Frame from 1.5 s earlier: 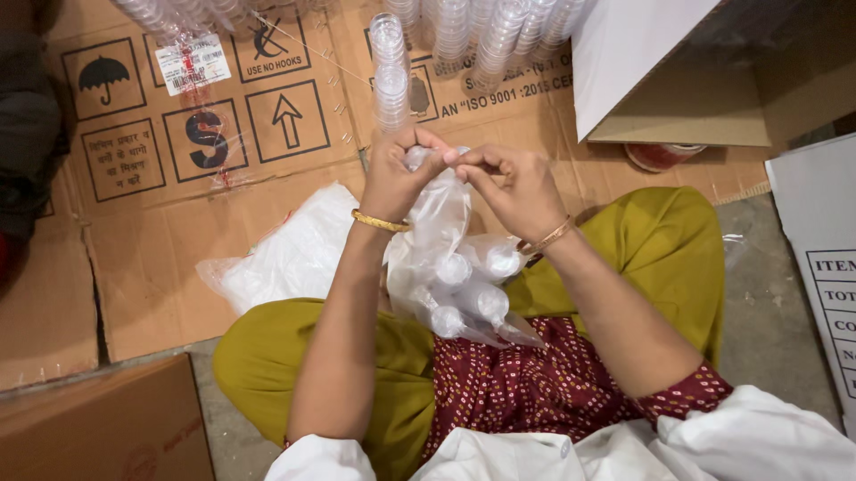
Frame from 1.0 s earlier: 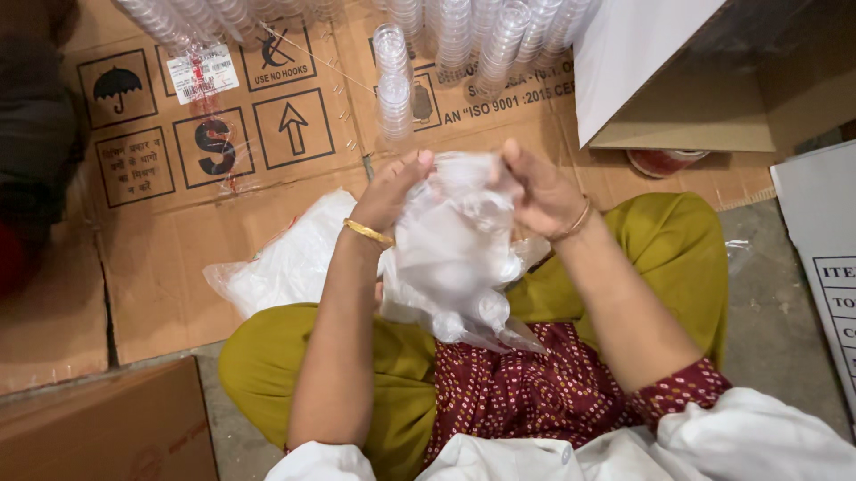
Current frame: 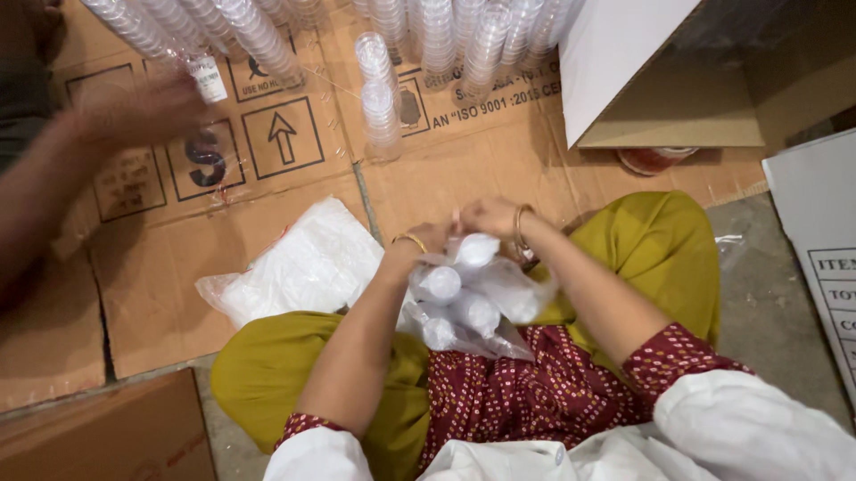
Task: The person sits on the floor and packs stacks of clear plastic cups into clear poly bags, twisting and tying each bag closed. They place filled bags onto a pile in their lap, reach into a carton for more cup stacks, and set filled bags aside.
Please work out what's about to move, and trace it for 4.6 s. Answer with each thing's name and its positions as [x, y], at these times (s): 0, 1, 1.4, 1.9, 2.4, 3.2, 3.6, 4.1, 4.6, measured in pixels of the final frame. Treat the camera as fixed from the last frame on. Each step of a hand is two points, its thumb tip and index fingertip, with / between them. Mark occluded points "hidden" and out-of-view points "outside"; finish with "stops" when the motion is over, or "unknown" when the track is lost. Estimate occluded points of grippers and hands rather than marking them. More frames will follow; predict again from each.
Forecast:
stack of clear plastic cups: [473, 254] hidden hidden hidden [459, 268] stops
stack of clear plastic cups: [381, 120] [381, 120] [377, 96] [433, 180] hidden hidden [440, 189] hidden hidden
clear poly bag: [471, 257] hidden hidden hidden [460, 270] stops
clear poly bag: hidden hidden hidden hidden hidden [388, 250] [387, 246] [399, 258] [414, 234]
left hand: [451, 249]/[454, 228] [431, 226]/[425, 214] [400, 123]/[359, 88] [435, 203]/[423, 159] [445, 210]/[435, 192] [398, 169]/[388, 167] [362, 149]/[395, 166] [412, 179]/[418, 175] [423, 173]/[426, 187]
right hand: [455, 219]/[452, 229] [425, 218]/[447, 224] [422, 216]/[443, 219] [418, 210]/[447, 215] [394, 160]/[427, 174] [403, 158]/[425, 161] [409, 111]/[418, 111] [431, 180]/[426, 173] [470, 151]/[462, 156]

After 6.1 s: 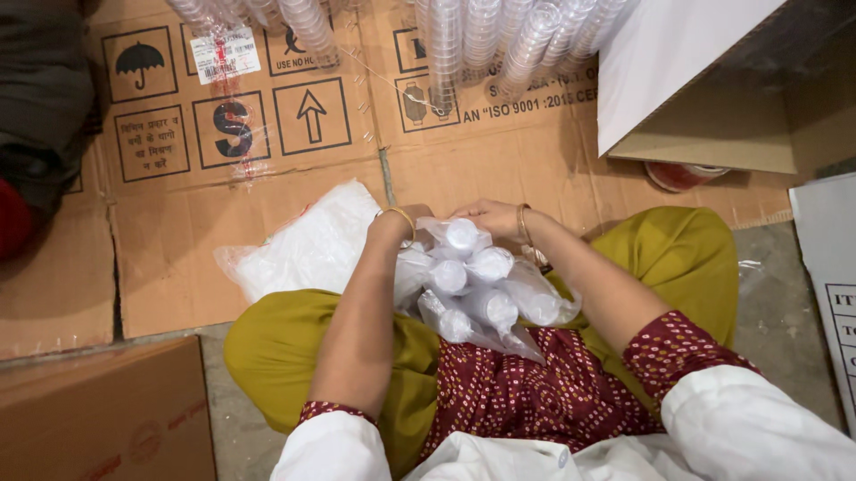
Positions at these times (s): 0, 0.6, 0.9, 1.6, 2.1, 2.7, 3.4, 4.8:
stack of clear plastic cups: [526, 48] [530, 41] [478, 132] [467, 145] [467, 145] [467, 145] [465, 182] [483, 204]
clear poly bag: hidden [401, 225] [406, 220] [422, 212] [422, 209] [450, 211] [460, 185] [480, 207]
left hand: [426, 251]/[428, 241] [422, 162]/[418, 176] [420, 145]/[425, 158] [423, 123]/[454, 156] [450, 156]/[434, 156] [428, 140]/[434, 161] [441, 194]/[432, 185] [453, 218]/[455, 203]
right hand: [450, 228]/[438, 233] [512, 60]/[553, 42] [493, 149]/[498, 118] [458, 181]/[460, 154] [466, 166]/[464, 158] [492, 145]/[476, 164] [466, 187]/[475, 176] [437, 170]/[445, 198]

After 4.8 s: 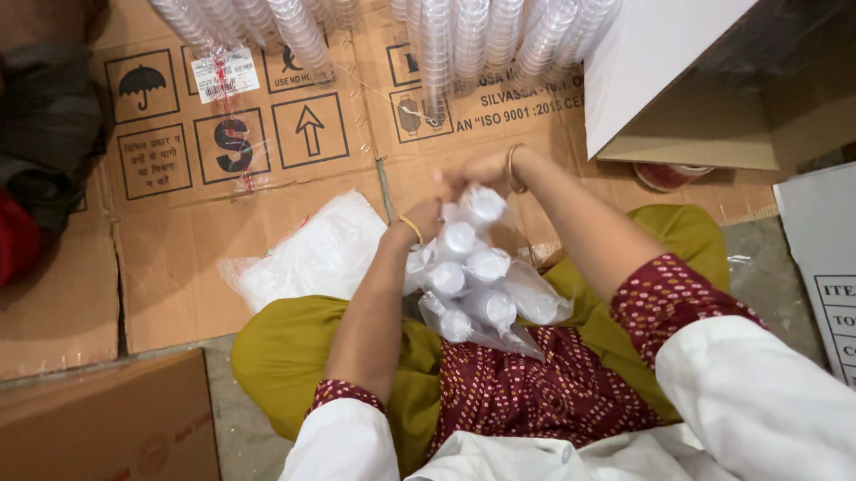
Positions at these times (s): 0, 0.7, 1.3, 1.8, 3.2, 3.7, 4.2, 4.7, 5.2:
stack of clear plastic cups: [479, 210] [505, 250] stops
stack of clear plastic cups: [435, 60] [435, 60] [438, 49] [451, 133] hidden hidden hidden hidden [463, 195]
clear poly bag: [476, 211] [505, 251] stops
clear poly bag: hidden hidden hidden [404, 239] [419, 229] [420, 213] [428, 218] [447, 218] [466, 197]
left hand: [450, 226]/[452, 211] [439, 219]/[435, 219] [435, 227]/[449, 219] [428, 182]/[410, 153] [431, 217]/[440, 167] [396, 127]/[427, 134] [428, 154]/[433, 146] [427, 149]/[438, 172] [433, 193]/[434, 186]
right hand: [433, 179]/[442, 206] [479, 247]/[481, 250] [413, 92]/[453, 104] [442, 174]/[451, 150] [414, 152]/[425, 167] [425, 177]/[419, 127] [449, 166]/[448, 166] [478, 152]/[469, 168] [474, 183]/[471, 185]

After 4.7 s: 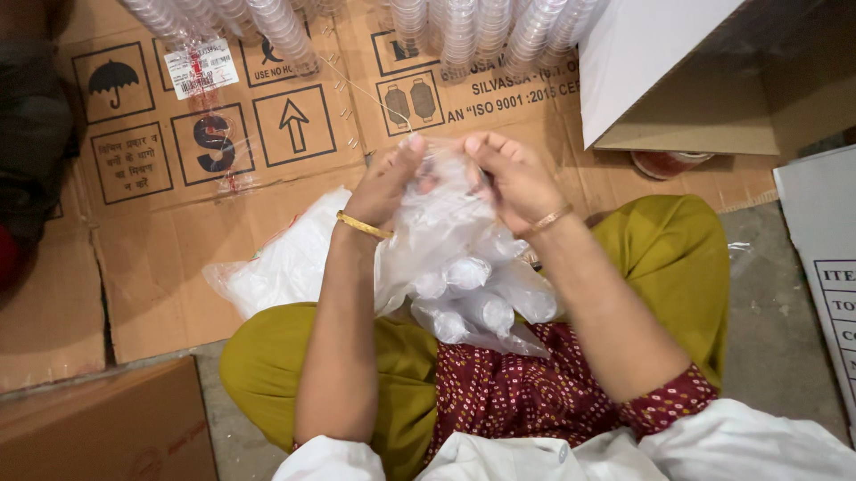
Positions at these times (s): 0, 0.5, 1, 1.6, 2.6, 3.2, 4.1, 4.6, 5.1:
stack of clear plastic cups: hidden [456, 187] [465, 224] stops
stack of clear plastic cups: [492, 29] [492, 29] [492, 29] outside hidden [499, 246] stops
clear poly bag: [439, 220] [460, 188] [462, 225] stops
clear poly bag: hidden hidden hidden hidden hidden [400, 217] [432, 210] [436, 210] [462, 209]
left hand: [417, 143]/[430, 166] [426, 185]/[426, 178] [433, 234]/[446, 224] [429, 196]/[437, 176] [454, 212]/[437, 178] [406, 131]/[410, 149] [425, 132]/[416, 146] [424, 142]/[428, 145] [424, 157]/[431, 171]
right hand: [470, 144]/[461, 161] [467, 174]/[464, 176] [466, 207]/[457, 207] [450, 35]/[487, 7] [395, 149]/[443, 140] [417, 99]/[440, 123] [440, 156]/[442, 154] [478, 111]/[473, 120] [525, 108]/[510, 126]

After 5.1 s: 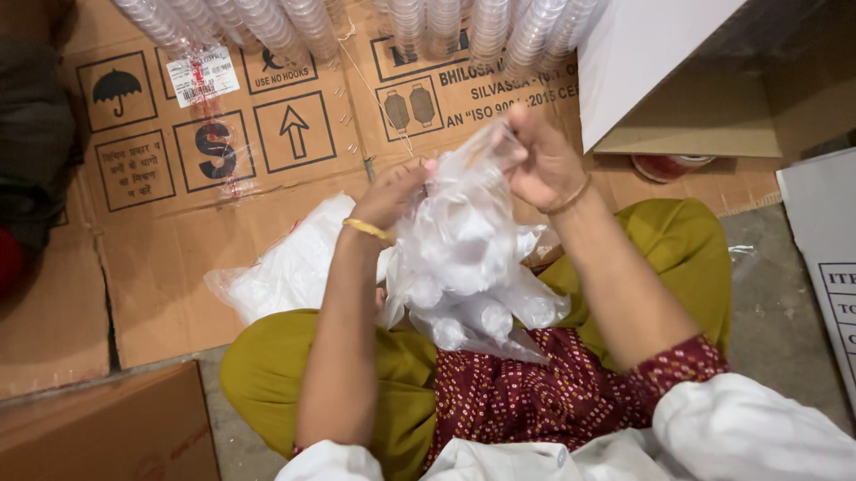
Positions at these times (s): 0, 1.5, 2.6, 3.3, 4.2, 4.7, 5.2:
stack of clear plastic cups: [530, 35] [532, 32] [472, 134] [472, 134] [482, 194] [477, 214] [479, 213]
clear poly bag: [461, 214] [500, 252] stops
clear poly bag: hidden [415, 200] [421, 200] [461, 196] [486, 193] [478, 218] [479, 216]
left hand: [424, 161]/[431, 175] [419, 152]/[427, 151] [404, 125]/[406, 128] [441, 148]/[449, 176] [446, 191]/[450, 165] [455, 214]/[456, 222] [440, 242]/[450, 210]
right hand: [524, 112]/[510, 130] [513, 44]/[545, 18] [438, 161]/[437, 157] [488, 158]/[478, 177] [462, 171]/[450, 165] [473, 206]/[473, 198] [431, 188]/[460, 197]

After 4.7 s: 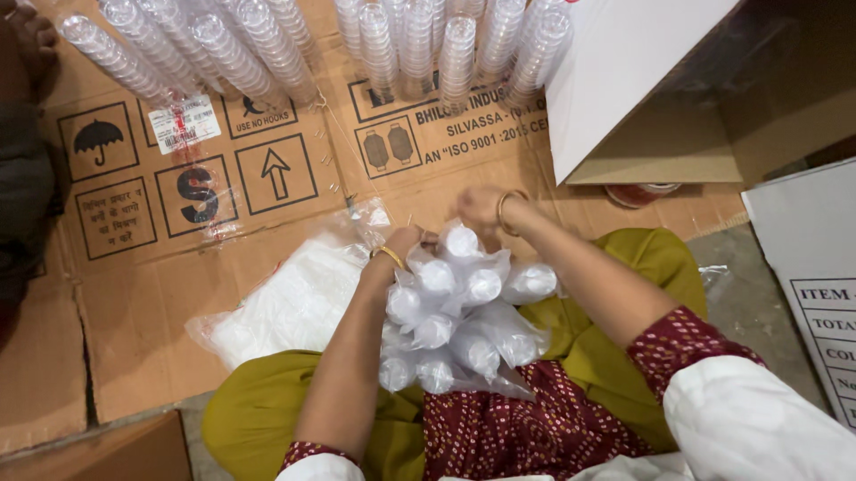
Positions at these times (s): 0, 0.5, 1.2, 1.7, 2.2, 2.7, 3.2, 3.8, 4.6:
stack of clear plastic cups: [456, 63] [456, 63] [460, 59] [456, 65] [441, 182] [437, 182] [437, 182] [437, 182] [442, 192]
clear poly bag: [361, 227] [361, 227] [370, 224] [379, 228] [396, 232] [397, 238] [403, 238] [419, 215] [436, 203]
left hand: [440, 243]/[442, 250] [427, 270]/[436, 238] [358, 159]/[366, 163] [351, 160]/[368, 167] [356, 155]/[373, 158] [368, 153]/[387, 157] [378, 157]/[390, 162] [422, 184]/[424, 171] [416, 183]/[419, 185]
right hand: [458, 234]/[457, 226] [413, 221]/[443, 228] [450, 70]/[483, 14] [450, 65]/[468, 27] [455, 186]/[455, 151] [407, 218]/[406, 183] [404, 228]/[404, 194] [446, 179]/[445, 176] [464, 162]/[458, 170]

